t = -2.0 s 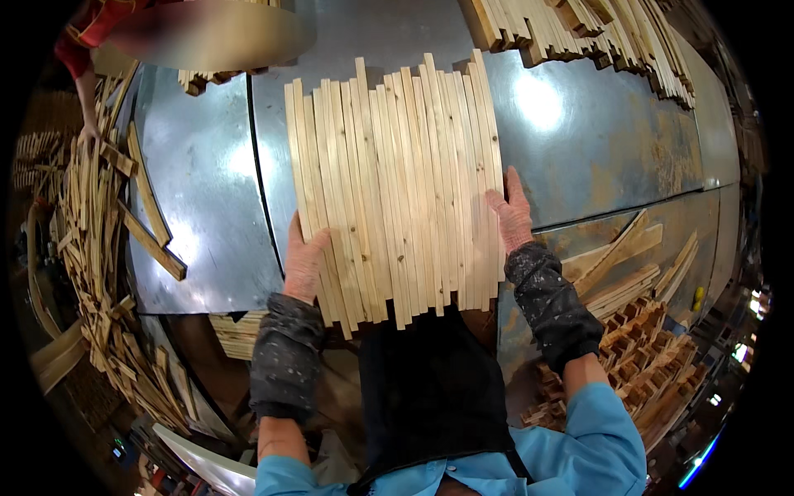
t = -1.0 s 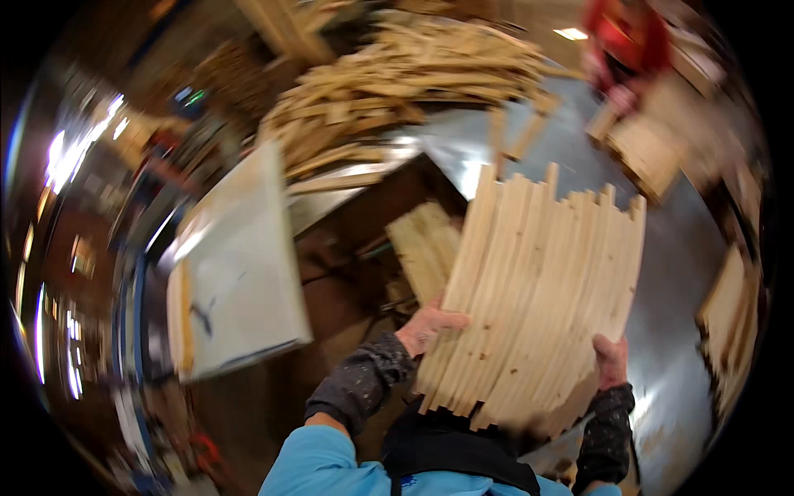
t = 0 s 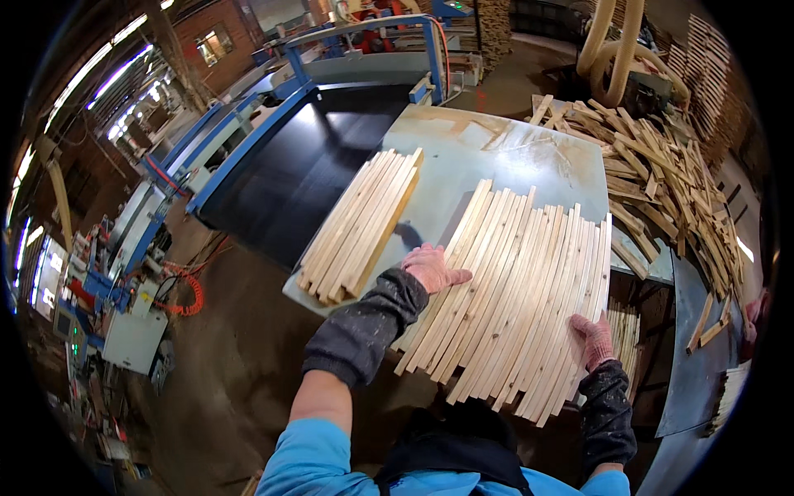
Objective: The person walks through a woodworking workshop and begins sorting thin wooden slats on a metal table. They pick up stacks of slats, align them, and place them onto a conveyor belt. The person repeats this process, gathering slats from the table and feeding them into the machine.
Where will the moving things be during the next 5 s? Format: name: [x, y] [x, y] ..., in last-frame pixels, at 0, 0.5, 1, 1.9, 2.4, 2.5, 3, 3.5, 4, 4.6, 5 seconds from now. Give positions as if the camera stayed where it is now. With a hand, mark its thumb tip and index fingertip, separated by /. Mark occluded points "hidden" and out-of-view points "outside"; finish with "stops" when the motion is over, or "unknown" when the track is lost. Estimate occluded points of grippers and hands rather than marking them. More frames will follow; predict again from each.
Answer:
batch of pale wooden slats: [511, 298] [420, 239] [303, 197] [275, 163] hidden hidden hidden hidden hidden hidden hidden
small bundle of wooden slats: [360, 223] [339, 209] [249, 179] hidden hidden hidden hidden hidden hidden hidden hidden
left hand: [467, 277]/[442, 250] [325, 212]/[312, 200] [260, 185]/[251, 179] [291, 187]/[299, 181] [443, 427]/[452, 428] [459, 446]/[464, 446] [563, 469]/[560, 466] [631, 477]/[626, 474] [645, 490]/[639, 486] unknown
right hand: [576, 318]/[585, 301] [474, 256]/[495, 244] [333, 199]/[351, 190] [291, 250]/[310, 245] [430, 458]/[443, 450] [440, 474]/[451, 465] outside outside unknown

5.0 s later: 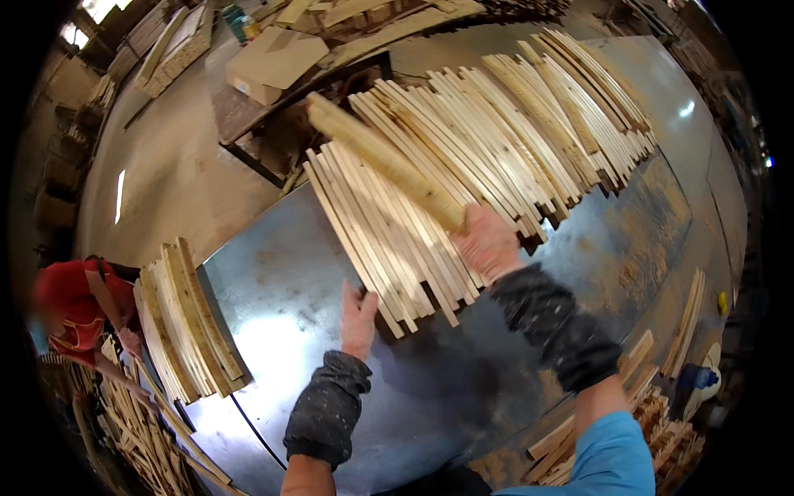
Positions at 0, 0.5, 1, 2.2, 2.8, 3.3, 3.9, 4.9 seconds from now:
batch of pale wooden slats: [391, 238] [411, 232] [397, 232] [371, 242] [387, 208] [422, 134] stops
bundle of long wooden slats: [440, 161] [440, 161] [422, 183] [394, 182] [412, 119] [484, 48] hidden hidden
yellow-brown wooden slat: [395, 167] [390, 240] [362, 252] [342, 270] [345, 215] [328, 182] stops
reddish-brown wooden slat: hidden hidden [371, 232] [349, 233] [359, 165] stops
left hand: [373, 293]/[352, 281] [393, 273]/[347, 255] [339, 267]/[318, 253] [329, 287]/[298, 280] [338, 205]/[305, 192] [452, 101]/[415, 110] unknown
right hand: [458, 229]/[471, 222] [521, 236]/[543, 213] [505, 244]/[508, 240] [450, 232]/[468, 230] [463, 183]/[478, 184] [458, 98]/[482, 125] unknown

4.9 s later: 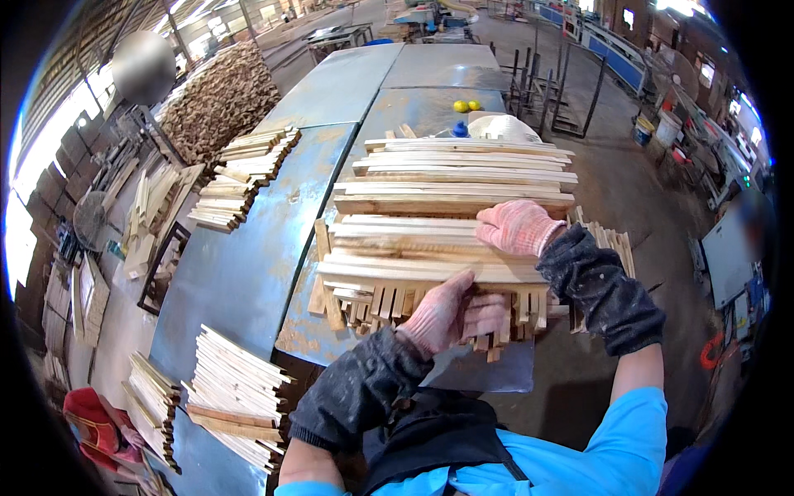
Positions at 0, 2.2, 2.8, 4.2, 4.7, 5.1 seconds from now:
batch of pale wooden slats: [236, 391] [236, 391] [236, 391] [246, 399] [253, 397] [239, 416]
yellow-brown wooden slat: [233, 429] outside outside hidden hidden hidden
left hand: [467, 270]/[491, 287] outside outside [231, 445]/[231, 448] [234, 440]/[239, 436] [249, 472]/[246, 468]
right hand: [478, 231]/[488, 224] [293, 435]/[293, 429] [341, 455]/[342, 444] [250, 355]/[250, 336] [249, 356]/[253, 348] [231, 368]/[228, 369]

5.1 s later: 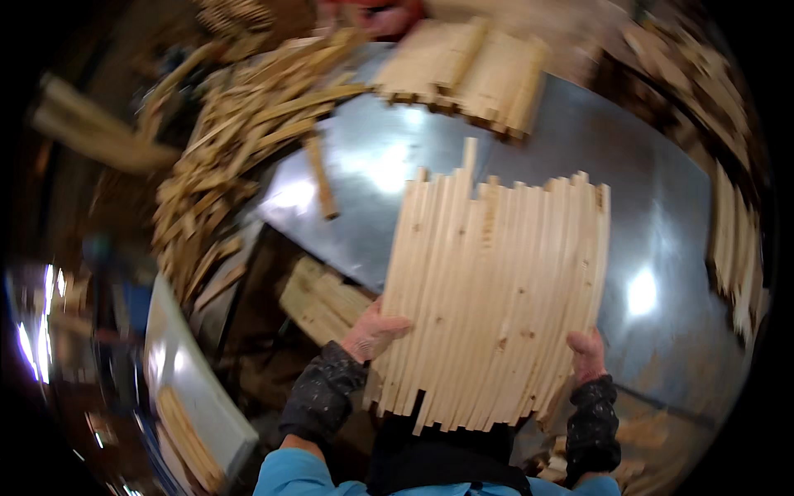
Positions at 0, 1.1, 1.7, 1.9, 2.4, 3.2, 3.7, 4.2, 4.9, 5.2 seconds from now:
batch of pale wooden slats: [494, 298] [247, 416] [231, 371] [220, 361] [217, 353] [215, 355] stops
left hand: [406, 325]/[412, 302] [244, 443]/[245, 423] [212, 389]/[217, 381] [203, 374]/[206, 369] [205, 366]/[200, 365] [202, 366]/[194, 366] stops
right hand: [574, 340]/[570, 316] [275, 405]/[285, 372] [258, 346]/[274, 326] [245, 339]/[255, 325] [241, 334]/[248, 320] [235, 336]/[246, 321] [233, 340]/[243, 323] [228, 343]/[236, 328] [226, 353]/[238, 332] [224, 348]/[234, 329]

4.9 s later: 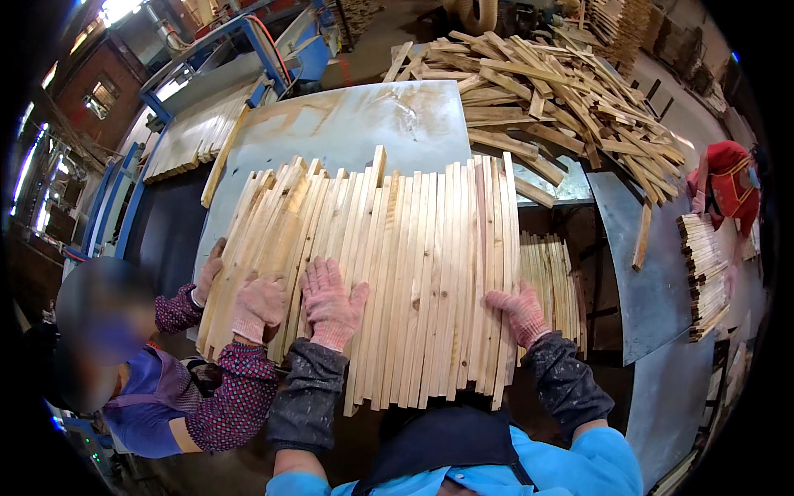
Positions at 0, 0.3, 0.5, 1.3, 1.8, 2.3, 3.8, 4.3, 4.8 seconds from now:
batch of pale wooden slats: [428, 285] [423, 285] [418, 293] [394, 286] [386, 287] [425, 273] [352, 283] [366, 297] [402, 302]
bundle of mixed wooden slats: [279, 254] [279, 254] [267, 266] [278, 276] [291, 272] [282, 279] [276, 279] [267, 279] [274, 282]
single long wooden slat: [225, 155] [225, 155] [225, 155] [225, 155] [225, 155] [225, 167] [231, 268] [219, 266] [214, 271]
left hand: [363, 288]/[327, 261] [361, 283]/[325, 258] [318, 267]/[284, 251] [238, 283]/[213, 285] [241, 296]/[228, 281] [216, 226]/[203, 217] [223, 322]/[219, 304] [228, 306]/[208, 292] [239, 295]/[208, 292]
right hand: [489, 297]/[499, 277] [488, 289]/[496, 270] [495, 288]/[498, 268] [489, 266]/[490, 250] [508, 235]/[532, 240] [510, 243]/[533, 250] [515, 242]/[534, 252] [500, 254]/[514, 266] [498, 269]/[515, 279]

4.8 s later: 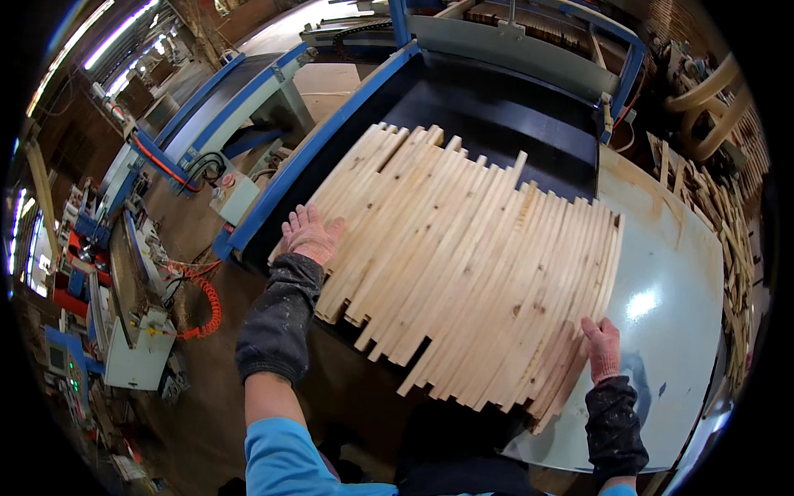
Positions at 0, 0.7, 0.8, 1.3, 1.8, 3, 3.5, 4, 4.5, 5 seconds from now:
batch of pale wooden slats: [515, 298] [551, 295] [583, 315] [688, 381] hidden hidden hidden hidden hidden hidden
bundle of mixed wooden slats: [378, 229] [413, 179] [454, 175] hidden hidden hidden hidden hidden hidden hidden
left hand: [341, 221]/[310, 203] [397, 209]/[392, 195] [445, 219]/[453, 199] [651, 439]/[653, 428] outside unknown
right hand: [585, 320]/[592, 336] [565, 336]/[579, 321] [566, 359]/[573, 340] outside/[600, 488] outside unknown

